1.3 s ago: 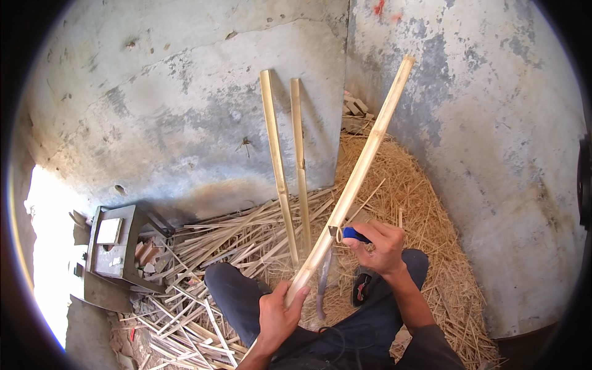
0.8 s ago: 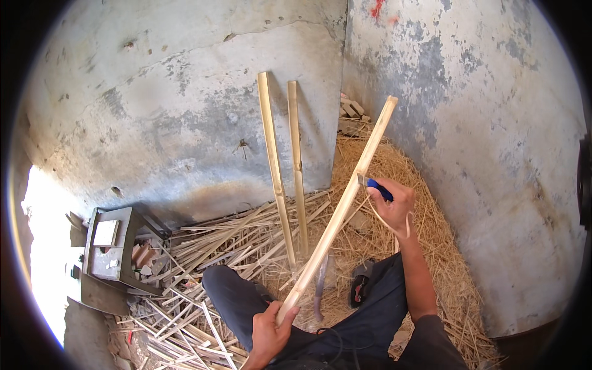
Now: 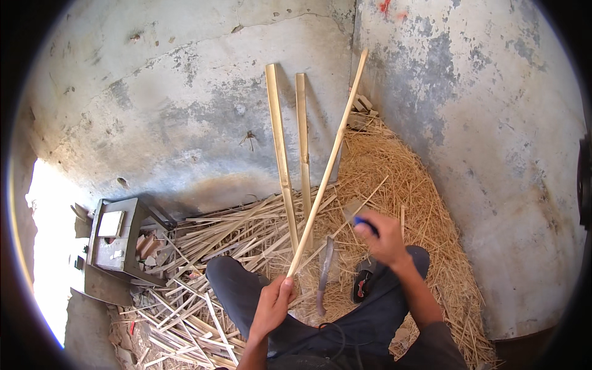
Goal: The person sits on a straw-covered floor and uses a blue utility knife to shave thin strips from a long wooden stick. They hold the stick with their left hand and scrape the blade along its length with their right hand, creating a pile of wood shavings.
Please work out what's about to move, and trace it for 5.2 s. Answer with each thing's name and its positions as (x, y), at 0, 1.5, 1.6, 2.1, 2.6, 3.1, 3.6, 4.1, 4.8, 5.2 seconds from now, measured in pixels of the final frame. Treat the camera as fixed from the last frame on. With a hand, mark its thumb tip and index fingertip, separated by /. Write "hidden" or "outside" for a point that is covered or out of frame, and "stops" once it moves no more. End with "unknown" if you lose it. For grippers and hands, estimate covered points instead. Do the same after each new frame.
long split bamboo stick: (325, 181) (342, 185) (341, 185) (334, 184) (341, 195) (336, 212) (331, 209) (311, 209) (353, 201) (357, 194)
blue utility knife: (364, 225) (336, 248) (335, 249) (328, 250) (350, 230) (365, 197) (355, 200) (405, 172) (406, 181) (397, 168)
left hand: (288, 279)/(291, 295) (307, 278)/(300, 282) (303, 277)/(299, 284) (299, 277)/(294, 284) (301, 290)/(296, 299) (294, 305)/(291, 316) (287, 310)/(287, 323) (278, 310)/(269, 319) (308, 290)/(296, 288) (307, 287)/(313, 287)
right hand: (354, 229)/(357, 218) (327, 257)/(336, 243) (326, 256)/(335, 242) (320, 254)/(330, 243) (340, 232)/(350, 222) (355, 197)/(363, 188) (345, 202)/(353, 191) (397, 166)/(392, 167) (379, 174)/(378, 176) (379, 169)/(375, 169)

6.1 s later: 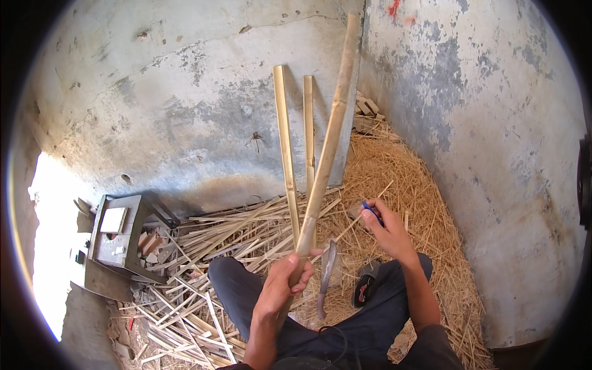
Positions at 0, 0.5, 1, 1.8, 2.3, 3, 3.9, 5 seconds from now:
long split bamboo stick: (321, 180) (365, 184) (366, 185) (367, 188) (360, 193) (368, 201) (349, 215) (345, 220)
blue utility knife: (372, 212) (372, 220) (363, 249) (349, 257) (346, 257) (389, 220) (380, 207) (401, 182)
left hand: (293, 252)/(317, 251) (326, 257)/(331, 237) (326, 267)/(330, 263) (326, 267)/(327, 261) (318, 273)/(320, 270) (328, 270)/(327, 247) (312, 290)/(311, 276) (298, 308)/(306, 299)
right hand: (362, 213)/(362, 211) (343, 227)/(343, 205) (352, 257)/(359, 240) (342, 266)/(354, 250) (341, 263)/(350, 251) (377, 222)/(388, 213) (371, 211)/(380, 200) (391, 175)/(396, 175)

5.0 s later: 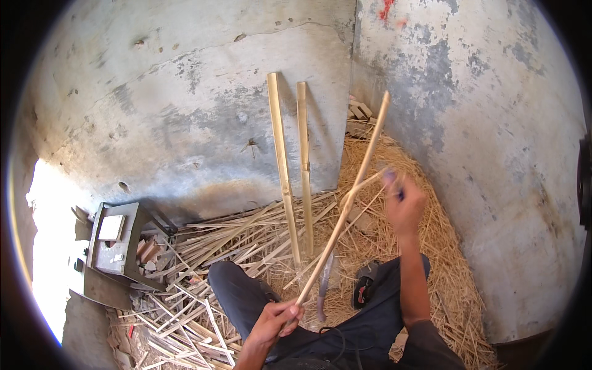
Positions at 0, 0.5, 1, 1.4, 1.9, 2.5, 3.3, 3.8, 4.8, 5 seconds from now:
long split bamboo stick: (340, 222) (322, 226) (324, 238) (309, 231) (347, 219) (370, 197) (363, 188) (364, 208) (314, 226) (321, 222)
blue utility knife: (394, 183) (394, 198) (364, 213) (393, 193) (383, 198) (395, 216) (346, 262) (391, 219) (353, 188) (364, 178)
left hand: (297, 309)/(305, 301) (291, 294)/(281, 278) (295, 295)/(285, 279) (287, 293)/(279, 278) (318, 283)/(306, 257) (317, 284)/(313, 276) (326, 276)/(322, 267) (321, 291)/(321, 286) (286, 307)/(284, 304) (286, 314)/(290, 313)
right hand: (384, 177)/(389, 177) (376, 197)/(380, 186) (354, 214)/(355, 211) (379, 197)/(375, 194) (360, 201)/(352, 188) (392, 224)/(387, 203) (339, 271)/(348, 255) (378, 220)/(386, 211) (346, 189)/(352, 181) (357, 175)/(360, 171)

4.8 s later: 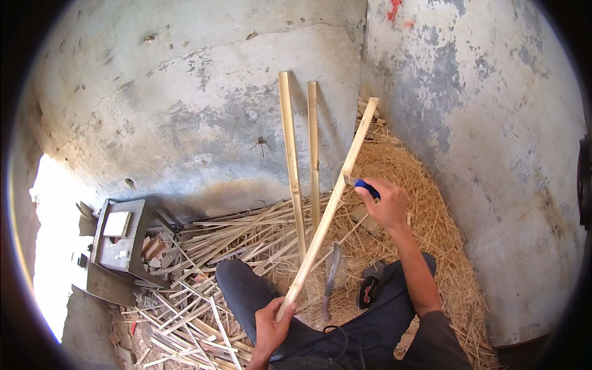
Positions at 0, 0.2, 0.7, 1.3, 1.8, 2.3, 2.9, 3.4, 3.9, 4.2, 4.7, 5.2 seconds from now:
long split bamboo stick: (325, 225) (332, 221) (324, 218) (360, 201) (363, 195) (359, 196) (357, 225) (350, 226) (362, 212) (364, 201) (362, 203) (362, 228)
blue utility knife: (365, 187) (375, 177) (384, 205) (346, 264) (346, 264) (345, 262) (400, 193) (393, 193) (387, 223) (352, 262) (374, 238) (414, 187)
left hand: (294, 305)/(293, 302) (294, 312)/(298, 311) (298, 292)/(295, 290) (332, 275)/(324, 266) (336, 274)/(333, 267) (328, 276)/(327, 271) (312, 310)/(311, 309) (309, 309)/(306, 307) (322, 293)/(316, 288) (336, 278)/(326, 269) (328, 281)/(320, 278) (316, 310)/(311, 309)
right hand: (358, 188)/(364, 181) (369, 175)/(372, 171) (379, 204)/(377, 203) (339, 272)/(346, 256) (340, 271)/(347, 257) (341, 270)/(349, 256) (393, 193)/(398, 186) (387, 194)/(393, 187) (378, 224)/(380, 216) (343, 270)/(350, 256) (364, 239)/(371, 231) (407, 183)/(408, 182)

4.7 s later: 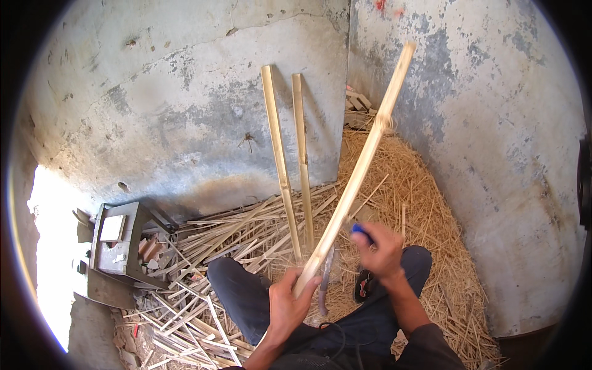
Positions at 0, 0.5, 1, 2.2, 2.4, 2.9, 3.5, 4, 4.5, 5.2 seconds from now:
long split bamboo stick: (349, 197) (351, 222) (330, 205) (301, 207) (310, 192) (341, 175) (348, 175) (354, 177) (347, 185) (336, 195)
blue utility knife: (362, 233) (404, 177) (372, 225) (406, 179) (396, 185) (365, 215) (381, 224) (343, 249) (337, 249) (339, 258)
left hand: (316, 279)/(309, 275) (307, 307)/(302, 306) (303, 282)/(296, 280) (278, 285)/(275, 287) (288, 277)/(284, 278) (312, 265)/(305, 264) (320, 261)/(313, 258) (328, 260)/(319, 258) (320, 268)/(310, 272) (313, 276)/(304, 280)
right hand: (351, 235)/(358, 225) (397, 174)/(398, 173) (362, 233)/(364, 223) (396, 179)/(403, 176) (382, 187)/(390, 177) (358, 228)/(363, 210) (368, 230)/(371, 217) (333, 259)/(340, 241) (344, 240)/(351, 229) (330, 265)/(337, 250)

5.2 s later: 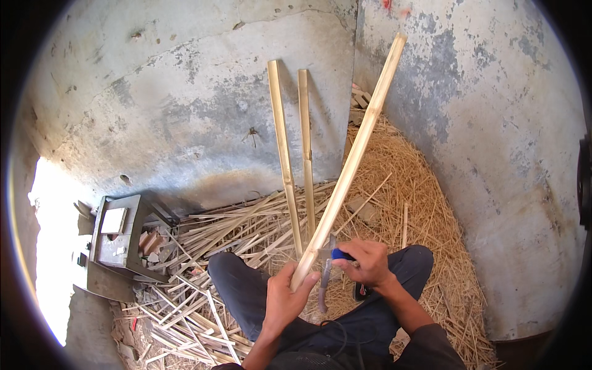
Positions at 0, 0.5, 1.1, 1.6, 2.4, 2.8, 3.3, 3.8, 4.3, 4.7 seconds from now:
long split bamboo stick: (340, 191) (349, 190) (345, 216) (332, 208) (331, 213) (340, 226) (330, 213) (334, 225) (337, 222) (346, 213)
blue utility knife: (341, 255) (338, 255) (383, 181) (368, 181) (363, 188) (434, 154) (379, 185) (380, 188) stops
left hand: (315, 273)/(306, 276) (322, 268)/(312, 269) (309, 295)/(299, 302) (304, 291)/(292, 279) (314, 269)/(311, 263) (302, 294)/(305, 288) (306, 273)/(302, 265) (313, 270)/(307, 262) (317, 269)/(310, 260) (321, 268)/(326, 264)
right hand: (332, 262)/(340, 247) (330, 262)/(338, 248) (370, 188)/(376, 182) (358, 184)/(364, 176) (355, 192)/(362, 182) (421, 146)/(420, 150) (363, 188)/(358, 183) (361, 191)/(358, 194) (364, 192)/(362, 192) (367, 189)/(366, 188)

